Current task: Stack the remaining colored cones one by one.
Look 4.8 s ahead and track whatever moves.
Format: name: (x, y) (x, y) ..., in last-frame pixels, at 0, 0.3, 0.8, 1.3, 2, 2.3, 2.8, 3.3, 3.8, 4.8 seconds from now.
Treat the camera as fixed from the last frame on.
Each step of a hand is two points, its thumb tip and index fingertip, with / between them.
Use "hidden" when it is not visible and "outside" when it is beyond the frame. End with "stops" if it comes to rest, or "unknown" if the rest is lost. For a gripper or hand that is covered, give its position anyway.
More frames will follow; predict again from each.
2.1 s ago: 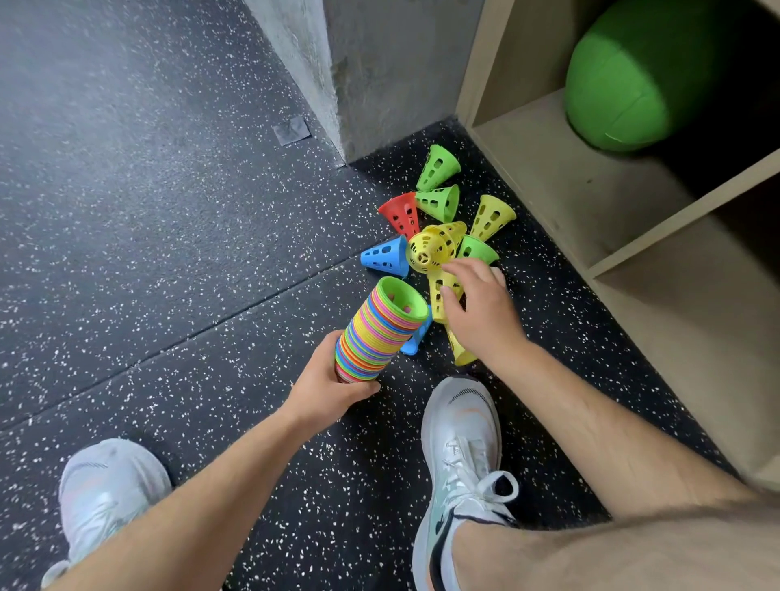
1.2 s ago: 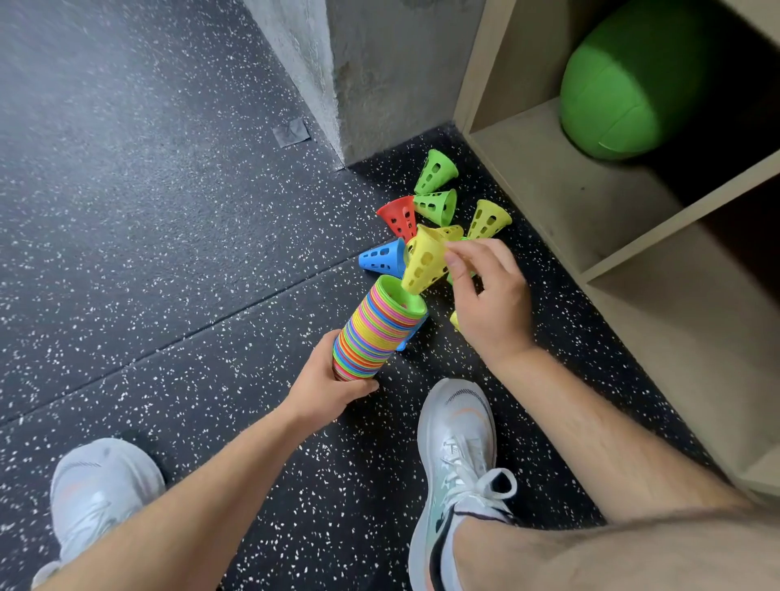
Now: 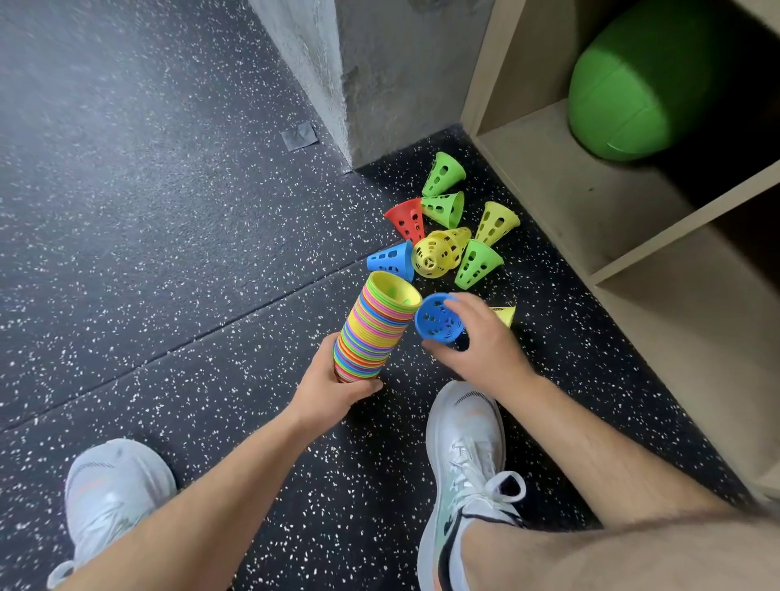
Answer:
tall stack of multicolored cones: (373, 330) (375, 331) (377, 335) (386, 338) (389, 337) (378, 330) (364, 324) (354, 328) (373, 308) (399, 275)
blue cone: (439, 318) (462, 262) (403, 293) (417, 304) (420, 304) hidden hidden hidden hidden hidden
yellow cone: (502, 317) (502, 317) (498, 326) (495, 330) (478, 265) (421, 281) (383, 268) (371, 273) (378, 250) hidden
blue cone: (392, 261) (392, 261) (392, 261) (392, 261) (392, 261) (392, 261) (392, 261) (402, 301) (402, 240) (408, 242)
left hand: (382, 387)/(359, 342) (381, 389)/(359, 343) (378, 393)/(361, 345) (383, 395)/(369, 346) (387, 395)/(370, 344) (380, 389)/(365, 345) (371, 384)/(352, 344) (368, 386)/(343, 345) (382, 358)/(360, 315) (421, 298)/(396, 248)
right hand: (427, 343)/(445, 305) (452, 264)/(483, 237) (401, 305)/(404, 273) (473, 330)/(516, 327) (493, 269)/(483, 262) (424, 312)/(409, 290) (418, 273)/(406, 270) (405, 294)/(405, 287) (425, 237)/(415, 222) (493, 259)/(509, 244)

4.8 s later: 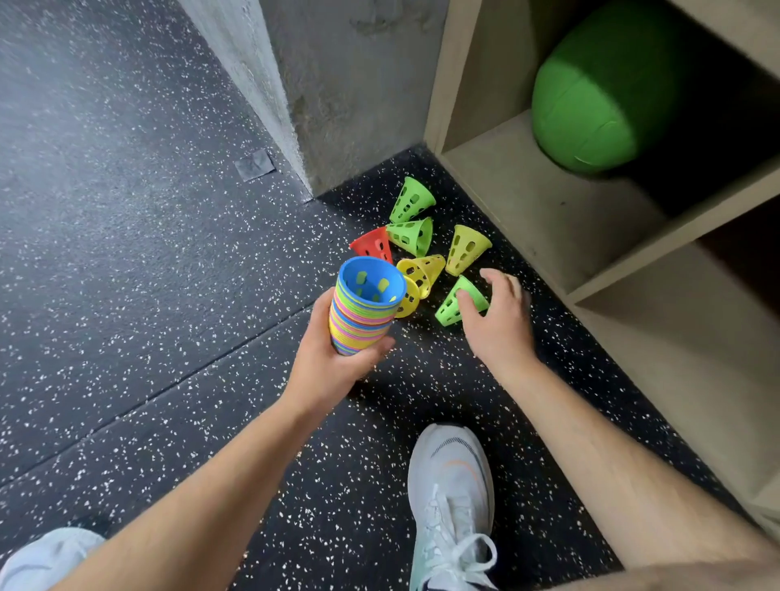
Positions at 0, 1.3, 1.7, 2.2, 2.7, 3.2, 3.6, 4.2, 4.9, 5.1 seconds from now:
tall stack of multicolored cones: (362, 322) (348, 313) (338, 309) (348, 309) (360, 309) (374, 315) (373, 309) (370, 306) (366, 305) (361, 303)
green cone: (461, 301) (352, 258) (338, 253) (351, 257) (370, 264) hidden hidden hidden hidden hidden
yellow cone: (407, 295) (407, 295) (390, 296) (394, 306) (445, 291) (396, 274) (389, 269) (384, 263) hidden hidden
yellow cone: (423, 272) (423, 272) (423, 272) (423, 272) (423, 272) (423, 272) (423, 272) (431, 268) (381, 256) (371, 256)
left hand: (389, 344)/(357, 293) (379, 325)/(345, 285) (372, 318)/(336, 283) (379, 325)/(342, 284) (387, 333)/(356, 285) (402, 337)/(377, 286) (398, 336)/(371, 285) (394, 332)/(370, 284) (391, 330)/(363, 281) (385, 329)/(354, 282)
right hand: (464, 291)/(481, 273) (417, 284)/(406, 282) (387, 311)/(381, 265) (407, 335)/(398, 287) (432, 302)/(462, 287) (386, 291)/(394, 241) (431, 271)/(423, 272) (410, 283)/(441, 255) (373, 266)/(370, 241) (399, 207)/(382, 212)

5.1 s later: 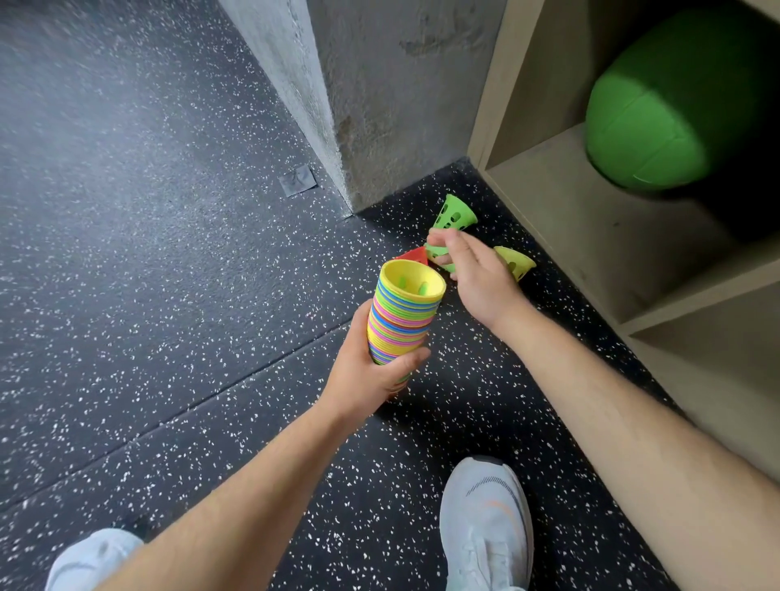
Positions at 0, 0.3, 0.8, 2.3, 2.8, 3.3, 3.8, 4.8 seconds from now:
tall stack of multicolored cones: (400, 328) (394, 325) (396, 323) (438, 324) (413, 319) (401, 317) stops
yellow cone: (412, 280) (399, 269) (405, 259) hidden hidden hidden hidden hidden
red cone: (414, 255) (411, 255) (423, 224) (474, 282) hidden hidden hidden hidden
yellow cone: (516, 262) (516, 262) hidden (507, 253) (434, 268) (415, 259) (402, 258) hidden
green cone: (439, 255) (439, 255) (439, 255) (439, 255) (439, 255) (450, 251) (441, 221) (410, 258)
green cone: (453, 214) (453, 214) (453, 214) (453, 214) (453, 214) (453, 214) (456, 222) (463, 237)
left hand: (423, 357)/(394, 306) (420, 351)/(391, 305) (425, 344)/(394, 299) (461, 355)/(438, 304) (442, 350)/(414, 302) (429, 338)/(400, 297) (422, 337)/(392, 296) (422, 337)/(393, 295)
right hand: (445, 233)/(425, 235) (418, 260)/(406, 238) (450, 221)/(444, 219) (541, 255)/(532, 251) (463, 294)/(445, 279) (453, 262)/(466, 257) (475, 221)/(469, 216) (462, 248)/(477, 227)

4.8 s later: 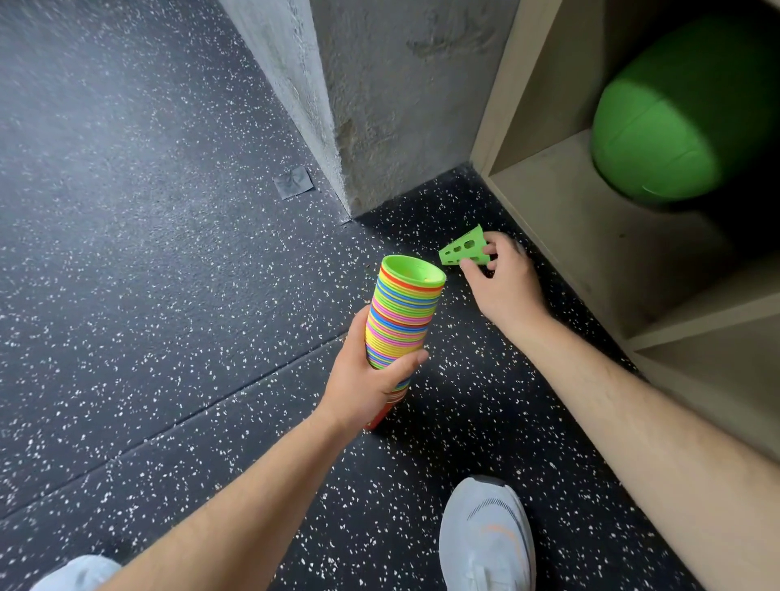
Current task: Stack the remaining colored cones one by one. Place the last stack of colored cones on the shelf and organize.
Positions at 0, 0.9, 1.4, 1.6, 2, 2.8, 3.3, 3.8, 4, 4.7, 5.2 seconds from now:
tall stack of multicolored cones: (397, 333) (400, 340) (393, 346) (401, 354) (403, 357) hidden hidden hidden hidden hidden hidden
green cone: (467, 249) (469, 209) (412, 283) (414, 279) hidden hidden hidden hidden hidden hidden hidden
left hand: (425, 355)/(394, 309) (427, 370)/(401, 318) (421, 378)/(398, 325) (424, 385)/(406, 335) (403, 434)/(385, 387) unknown
right hand: (466, 259)/(481, 237) (507, 205)/(495, 181) (419, 333)/(412, 288) (401, 339)/(397, 276) (414, 352)/(406, 273) unknown

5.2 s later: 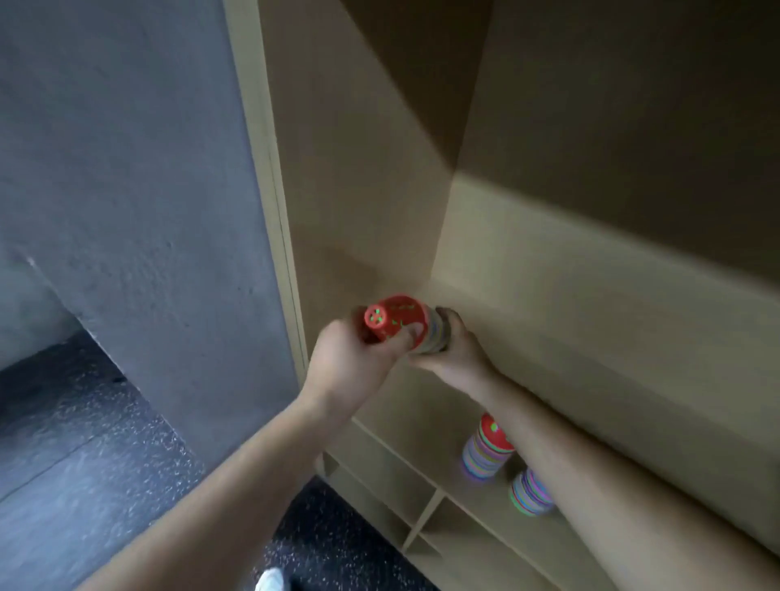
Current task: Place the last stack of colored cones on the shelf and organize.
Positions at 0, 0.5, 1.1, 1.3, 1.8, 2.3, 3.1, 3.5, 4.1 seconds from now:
tall stack of multicolored cones: (408, 325) (382, 333) (370, 334) (365, 332) (359, 337) stops
red-topped stack of cones: (489, 447) (489, 447) (489, 447) (489, 447) (489, 447) (496, 437) (474, 438) (456, 436) (429, 391)
left hand: (415, 327)/(393, 329) (396, 319)/(374, 311) (376, 324)/(356, 311) (369, 318)/(349, 307) (382, 365)/(380, 362) (512, 452)/(497, 401) (490, 427)/(487, 399) (468, 423)/(464, 393) (437, 377)/(436, 345)
right hand: (404, 364)/(425, 323) (364, 375)/(382, 360) (345, 362)/(362, 353) (340, 359)/(361, 352) (389, 374)/(393, 380) (464, 487)/(484, 495) (448, 463)/(474, 464) (425, 460)/(460, 454) (407, 428)/(430, 422)

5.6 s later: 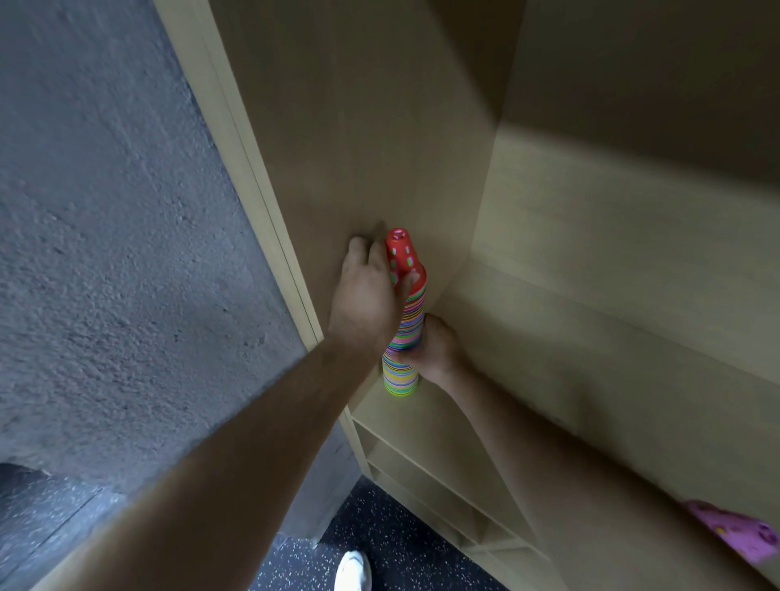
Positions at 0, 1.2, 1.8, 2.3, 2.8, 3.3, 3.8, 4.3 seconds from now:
pink-topped stack of cones: (731, 531) (731, 531) (677, 534) (618, 510) (556, 401) (464, 145) (401, 145) (405, 195)
left hand: (413, 273)/(384, 250) outside/(706, 502) (738, 564)/(712, 513) (630, 523)/(630, 483) (605, 401)/(576, 368) (535, 26)/(484, 15) (411, 50)/(367, 19) (409, 153)/(380, 131)
right hand: (384, 356)/(401, 336) outside (614, 557)/(659, 534) (575, 544)/(603, 527) (524, 446)/(539, 431) (420, 272)/(465, 229) (378, 247)/(411, 210) (383, 287)/(403, 257)

